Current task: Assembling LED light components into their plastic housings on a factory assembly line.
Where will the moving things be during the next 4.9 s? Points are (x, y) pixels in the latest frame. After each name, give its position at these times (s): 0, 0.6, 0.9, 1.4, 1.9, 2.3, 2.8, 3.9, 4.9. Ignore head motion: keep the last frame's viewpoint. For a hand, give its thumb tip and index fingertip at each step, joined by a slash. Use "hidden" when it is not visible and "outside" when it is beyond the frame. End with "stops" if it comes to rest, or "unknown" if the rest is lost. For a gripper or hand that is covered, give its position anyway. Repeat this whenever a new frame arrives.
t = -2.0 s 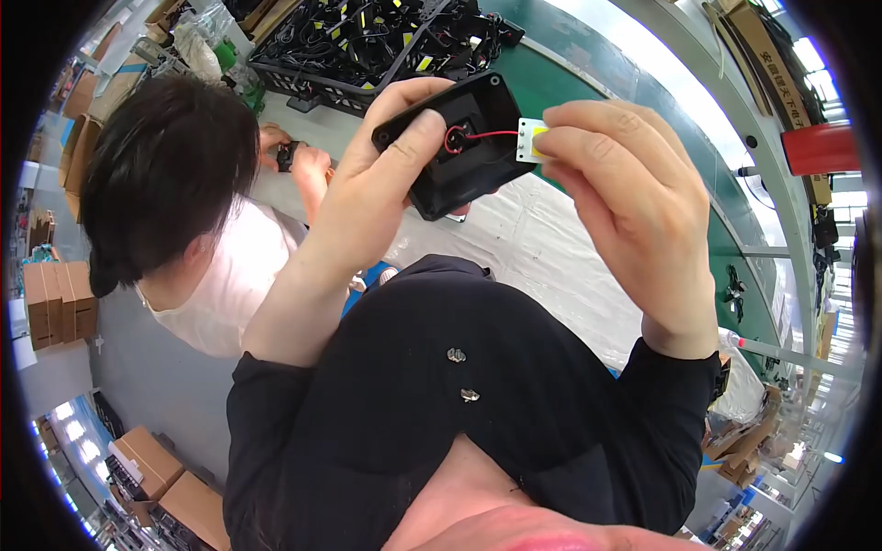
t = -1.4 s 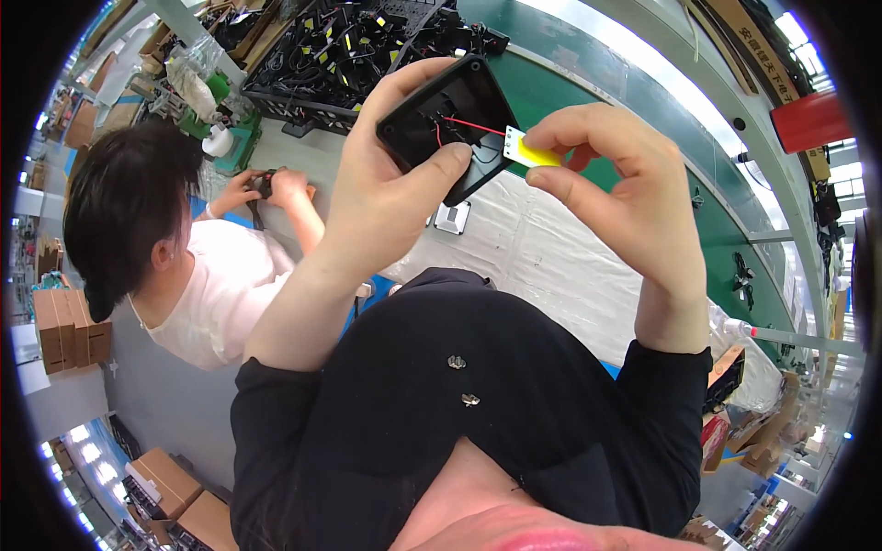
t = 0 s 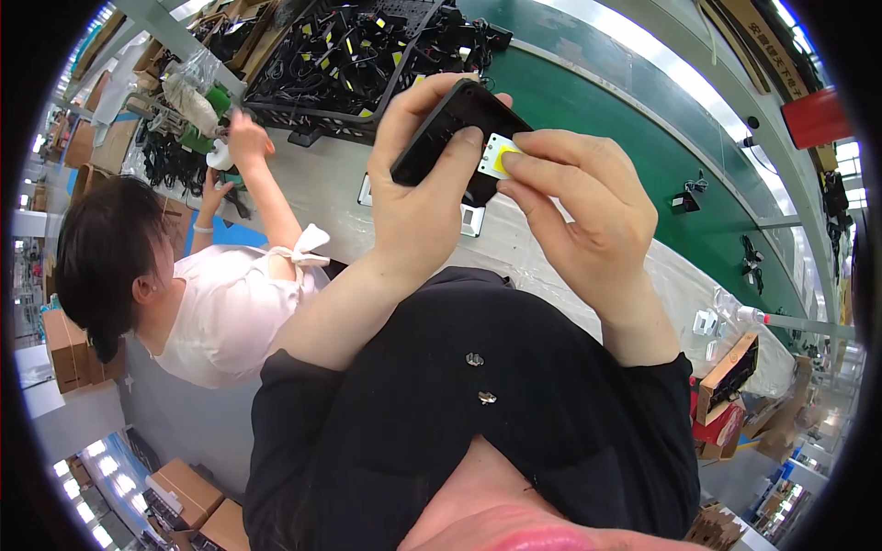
black plastic lamp housing: (459, 141) (446, 133) (470, 137) (472, 156) (491, 156) (543, 167) (576, 154) hidden hidden
yellow and white LED board: (503, 158) (451, 142) (472, 135) (469, 154) (488, 151) (544, 163) (575, 140) hidden hidden
black plastic lamp housing: hidden hidden hidden hidden hidden hidden hidden (493, 93) (583, 160)
left hand: (472, 135)/(458, 77) (443, 161)/(443, 70) (467, 175)/(457, 67) (446, 185)/(434, 82) (478, 160)/(466, 100) (537, 165)/(557, 118) (585, 159)/(582, 107) (369, 215)/(370, 203) (583, 153)/(576, 138)
right hand: (513, 185)/(520, 164) (471, 180)/(462, 141) (485, 164)/(478, 135) (493, 208)/(473, 159) (503, 156)/(502, 146) (561, 161)/(562, 146) (573, 133)/(563, 119) (502, 102)/(500, 78) (596, 159)/(573, 143)

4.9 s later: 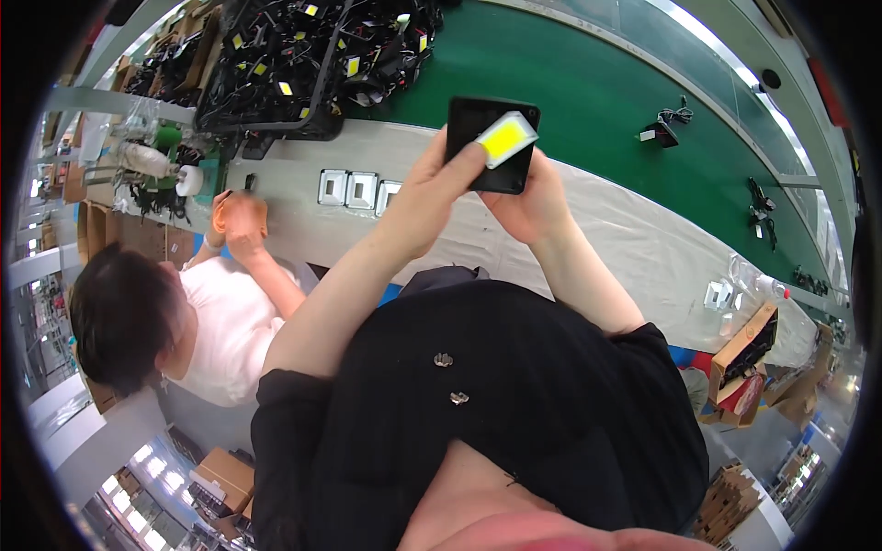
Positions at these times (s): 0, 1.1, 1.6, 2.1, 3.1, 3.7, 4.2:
black plastic lamp housing: (491, 143) (399, 260) (403, 272) (432, 259) (439, 350) (471, 355) (528, 376)
yellow and white LED board: (506, 139) (465, 256) (498, 289) (501, 292) (466, 358) (471, 352) (523, 375)
left hand: (474, 142)/(479, 118) (405, 306)/(358, 204) (406, 298)/(373, 223) (439, 267)/(404, 209) (444, 374)/(432, 297) (476, 403)/(468, 296) (520, 412)/(507, 318)
right hand: (515, 136)/(484, 122) (481, 270)/(479, 267) (528, 303)/(519, 305) (530, 305)/(511, 312) (506, 364)/(472, 380) (501, 363)/(474, 370) (558, 422)/(527, 364)

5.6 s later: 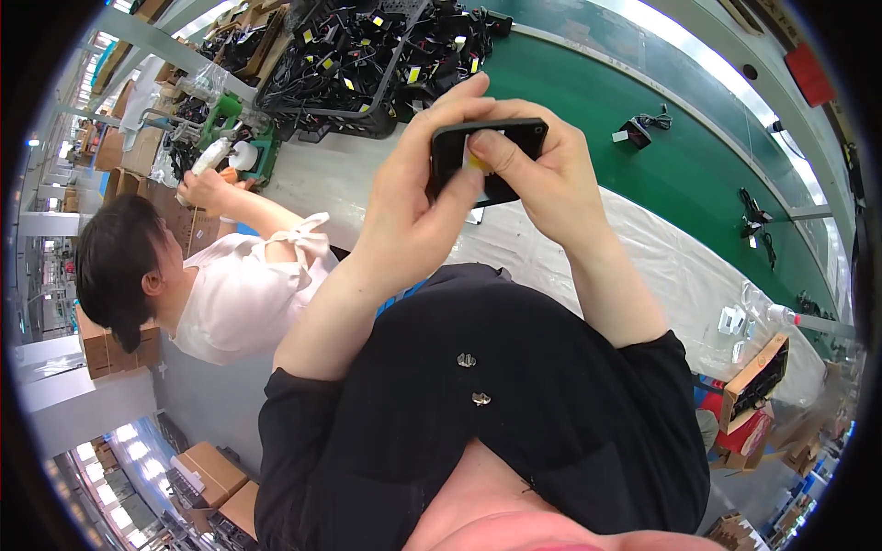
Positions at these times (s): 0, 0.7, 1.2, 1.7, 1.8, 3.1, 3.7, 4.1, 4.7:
black plastic lamp housing: (488, 161) (358, 28) hidden hidden hidden hidden hidden hidden hidden
yellow and white LED board: (480, 153) (362, 25) hidden hidden hidden hidden hidden hidden hidden
black plastic lamp housing: (635, 132) (635, 132) (635, 132) (602, 99) (603, 99) (573, 262) (593, 262) (628, 304) (660, 173)
yellow and white LED board: (620, 135) (620, 135) (620, 135) (574, 84) (573, 83) (598, 228) (613, 237) (609, 251) (589, 170)
left hand: (475, 167)/(484, 100) (358, 34)/(354, 6) (391, 113)/(388, 95) (488, 138)/(488, 122) (501, 124)/(499, 110) (500, 192)/(495, 143) (560, 201)/(552, 158) (474, 157)/(543, 137) (509, 103)/(542, 99)
right hand: (473, 140)/(464, 125) (551, 185)/(549, 152) (617, 156)/(631, 141) (611, 118)/(602, 117) (610, 119)/(600, 115) (597, 222)/(606, 209) (625, 231)/(619, 218) (615, 245)/(611, 230) (595, 198)/(585, 178)

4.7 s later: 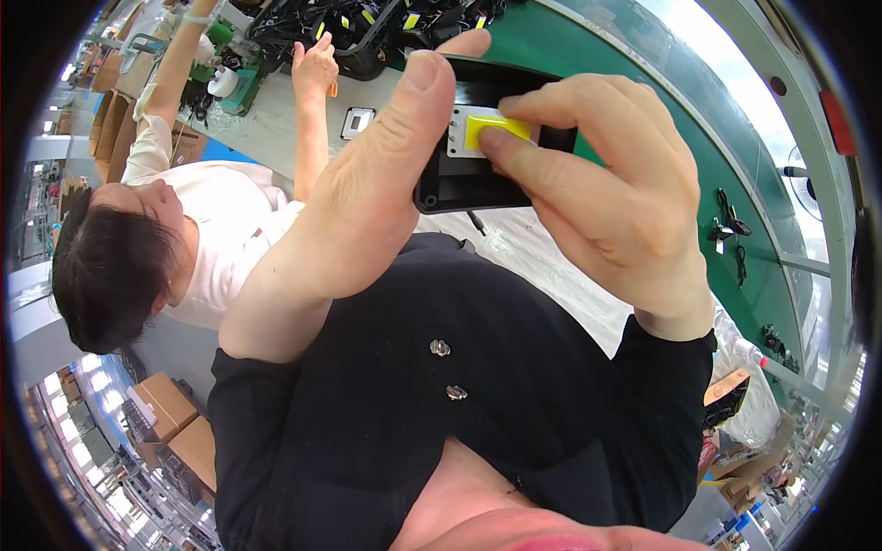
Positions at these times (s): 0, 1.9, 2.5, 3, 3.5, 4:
black plastic lamp housing: (493, 135) outside hidden hidden hidden hidden
yellow and white LED board: (489, 134) outside hidden hidden hidden hidden
black plastic lamp housing: hidden hidden (505, 20) (496, 53) (594, 87) (564, 156)
yellow and white LED board: hidden hidden (495, 22) (503, 41) (580, 87) (611, 108)
left hand: (403, 51)/(485, 52) (327, 157)/(318, 120) (379, 160)/(386, 147) (403, 162)/(409, 151) (455, 127)/(484, 150) (530, 118)/(555, 112)
right hand: (526, 171)/(508, 145) (301, 5)/outside (487, 37)/(496, 17) (492, 70)/(496, 63) (572, 123)/(576, 119) (587, 193)/(593, 157)

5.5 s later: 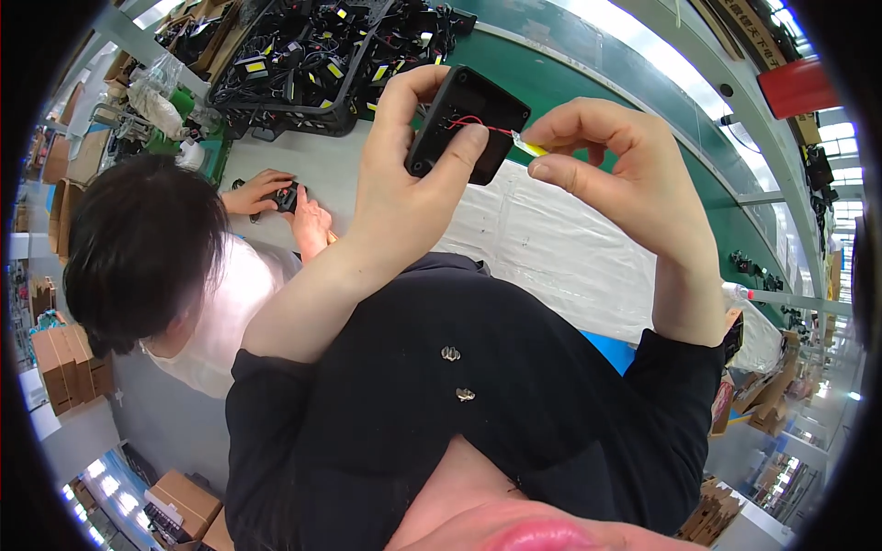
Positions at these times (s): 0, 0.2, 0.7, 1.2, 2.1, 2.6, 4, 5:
black plastic lamp housing: (467, 125) (470, 118) (472, 115) (489, 136) (450, 144) (453, 148) (289, 30) (289, 30)
yellow and white LED board: (532, 147) (539, 145) (521, 134) (477, 138) (449, 138) (453, 145) (289, 29) (289, 29)
black plastic lamp housing: hidden hidden hidden hidden hidden hidden (456, 82) (549, 111)
yellow and white LED board: hidden hidden hidden hidden hidden hidden (442, 95) (540, 170)
left hand: (482, 134)/(456, 78) (479, 117)/(456, 71) (451, 104)/(443, 54) (379, 80)/(462, 59) (434, 139)/(437, 61) (472, 141)/(476, 103) (381, 184)/(385, 176) (521, 76)/(536, 61)
right hand: (538, 176)/(545, 147) (541, 167)/(549, 139) (520, 150)/(520, 125) (486, 158)/(480, 129) (532, 153)/(531, 101) (496, 141)/(493, 128) (466, 87)/(459, 87) (597, 193)/(627, 140)

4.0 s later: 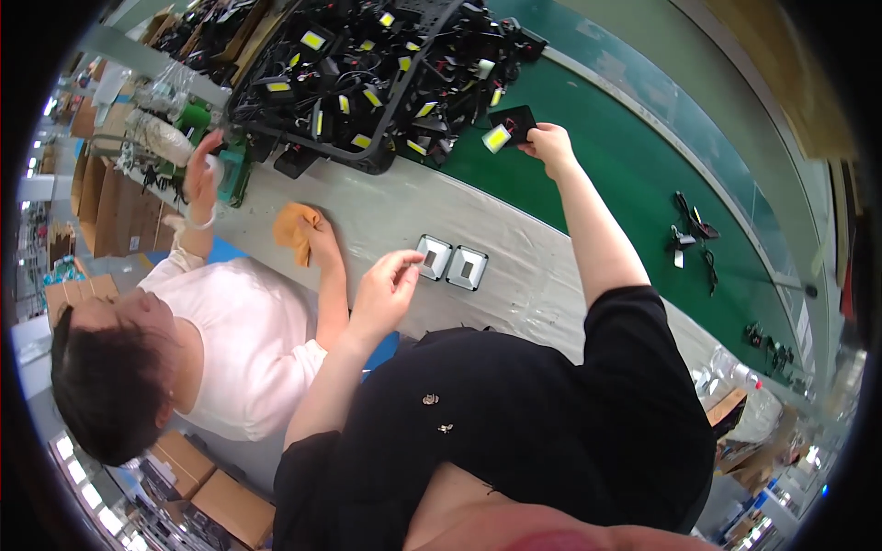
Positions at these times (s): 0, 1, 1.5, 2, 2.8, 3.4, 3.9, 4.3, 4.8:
black plastic lamp housing: (514, 125) (612, 372) (549, 419) (546, 456) (545, 453) (545, 512) (539, 503) (545, 503) (541, 516)
yellow and white LED board: (496, 138) (574, 414) (569, 441) (611, 464) (594, 448) (540, 512) (533, 508) (543, 500) (539, 508)
left hand: (415, 271)/(419, 259) (595, 378)/(628, 309) (541, 445)/(556, 365) (540, 487)/(570, 406) (551, 455)/(554, 430) (522, 521)/(569, 497) (513, 516)/(551, 483) (521, 513)/(559, 482) (507, 522)/(546, 503)
right hand: (525, 135)/(517, 130) (617, 439)/(662, 445) (563, 435)/(584, 446) (612, 453)/(618, 472) (582, 450)/(603, 456) (551, 501)/(558, 527) (546, 495)/(546, 526) (550, 491)/(546, 519) (552, 499)/(538, 525)

